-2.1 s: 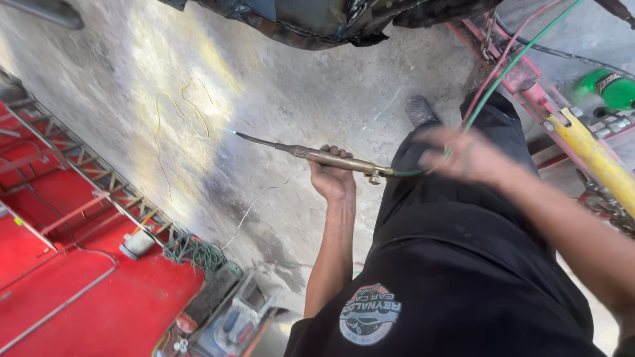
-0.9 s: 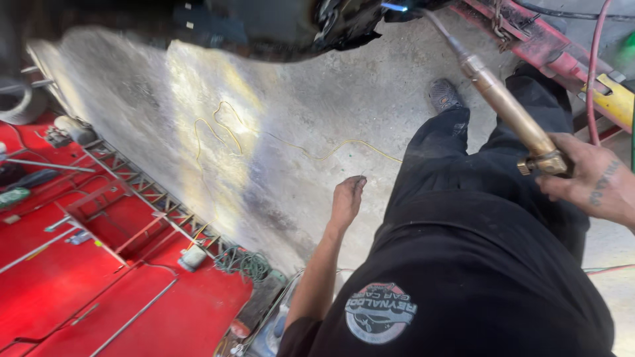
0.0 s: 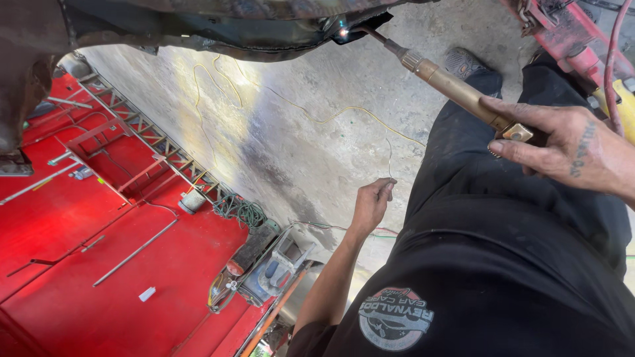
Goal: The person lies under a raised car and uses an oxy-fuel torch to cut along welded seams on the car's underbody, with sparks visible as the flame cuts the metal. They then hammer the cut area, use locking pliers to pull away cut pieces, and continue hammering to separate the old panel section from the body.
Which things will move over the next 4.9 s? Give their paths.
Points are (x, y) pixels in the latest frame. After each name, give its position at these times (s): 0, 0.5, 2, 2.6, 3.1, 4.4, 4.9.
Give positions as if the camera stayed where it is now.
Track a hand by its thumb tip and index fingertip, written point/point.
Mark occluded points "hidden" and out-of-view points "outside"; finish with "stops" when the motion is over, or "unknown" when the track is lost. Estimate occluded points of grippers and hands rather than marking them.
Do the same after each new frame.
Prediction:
brass oxy-fuel torch with hoses: (443, 80) (443, 76) (433, 68) (434, 65) (435, 65) (431, 66) (429, 67)
thin bent filler wire: (389, 154) (386, 149) (333, 166) (388, 142) (508, 143) (424, 52) (423, 51)
left hand: (390, 185)/(394, 182) (393, 189)/(397, 187) (337, 178)/(341, 177) (360, 141)/(368, 138) (471, 117)/(483, 122) (493, 98)/(503, 100) (491, 98)/(500, 96)
right hand: (494, 153)/(486, 101) (502, 137)/(491, 97) (485, 120)/(475, 82) (493, 120)/(481, 82) (496, 122)/(486, 84) (491, 122)/(480, 83) (490, 122)/(478, 83)

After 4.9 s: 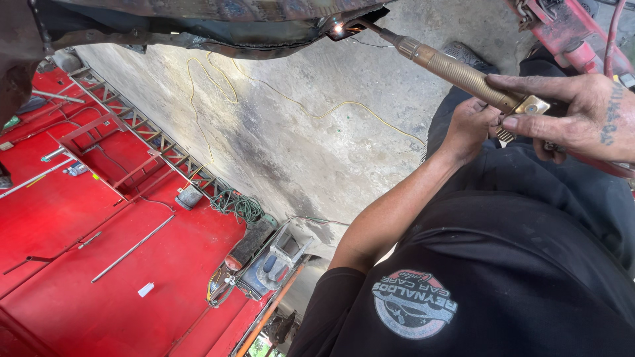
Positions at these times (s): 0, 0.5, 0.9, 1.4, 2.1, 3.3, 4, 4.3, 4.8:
left hand: (506, 99)/(515, 97) (506, 94)/(515, 94) (504, 97)/(512, 94) (503, 93)/(510, 91) (501, 96)/(510, 89) (503, 90)/(509, 87) (498, 93)/(508, 85) (496, 93)/(507, 83) (495, 91)/(504, 81)

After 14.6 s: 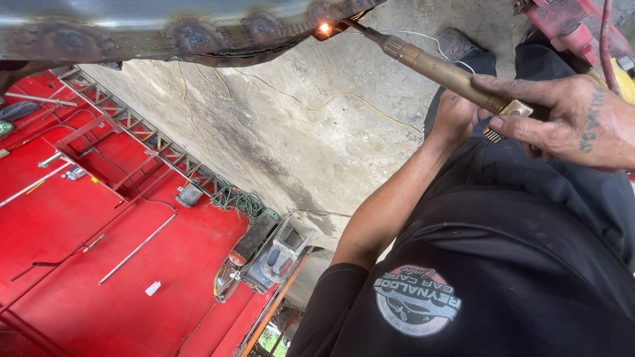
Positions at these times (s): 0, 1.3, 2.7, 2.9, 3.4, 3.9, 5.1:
brass oxy-fuel torch with hoses: (429, 66) (429, 63) (437, 114) (415, 128) (371, 164) (367, 172) (328, 151)
thin bent filler wire: (432, 39) (431, 38) (492, 112) (475, 109) (451, 71) (420, 105) (288, 171)
left hand: (488, 79)/(501, 83) (481, 81)/(492, 76) (419, 108)/(440, 103) (393, 109)/(402, 109) (359, 159)/(364, 158) (356, 166)/(360, 166) (318, 147)/(321, 147)
right hand: (496, 125)/(485, 85) (493, 121)/(483, 81) (500, 172)/(484, 128) (456, 182)/(437, 143) unknown

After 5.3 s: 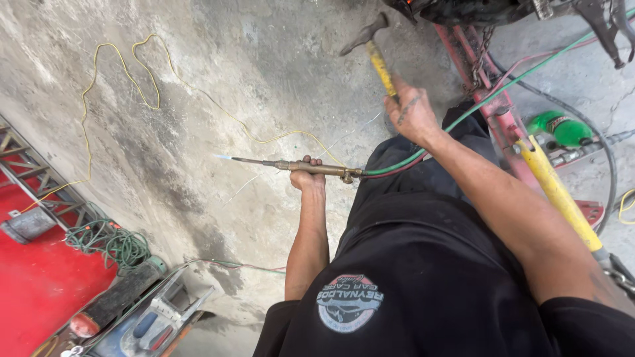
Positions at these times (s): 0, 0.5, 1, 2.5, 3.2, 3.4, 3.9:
brass oxy-fuel torch with hoses: (303, 167) (305, 161) (308, 159) (316, 157) (313, 162) (313, 164) (302, 169)
thin bent filler wire: (349, 135) (364, 124) (374, 115) (347, 140) (355, 134) (354, 137) (250, 177)
yellow-handled hammer: (378, 61) (392, 56) (391, 64) (403, 45) (406, 58) (394, 69) (407, 61)
left hand: (293, 161)/(298, 160) (295, 153)/(300, 152) (298, 152)/(303, 151) (309, 153)/(310, 150) (305, 155)/(308, 155) (305, 156)/(307, 155) (295, 160)/(299, 160)
right hand: (387, 97)/(391, 75) (399, 91)/(404, 78) (400, 89)/(406, 64) (404, 72)/(407, 67) (397, 81)/(404, 77) (396, 86)/(403, 78) (411, 80)/(417, 69)

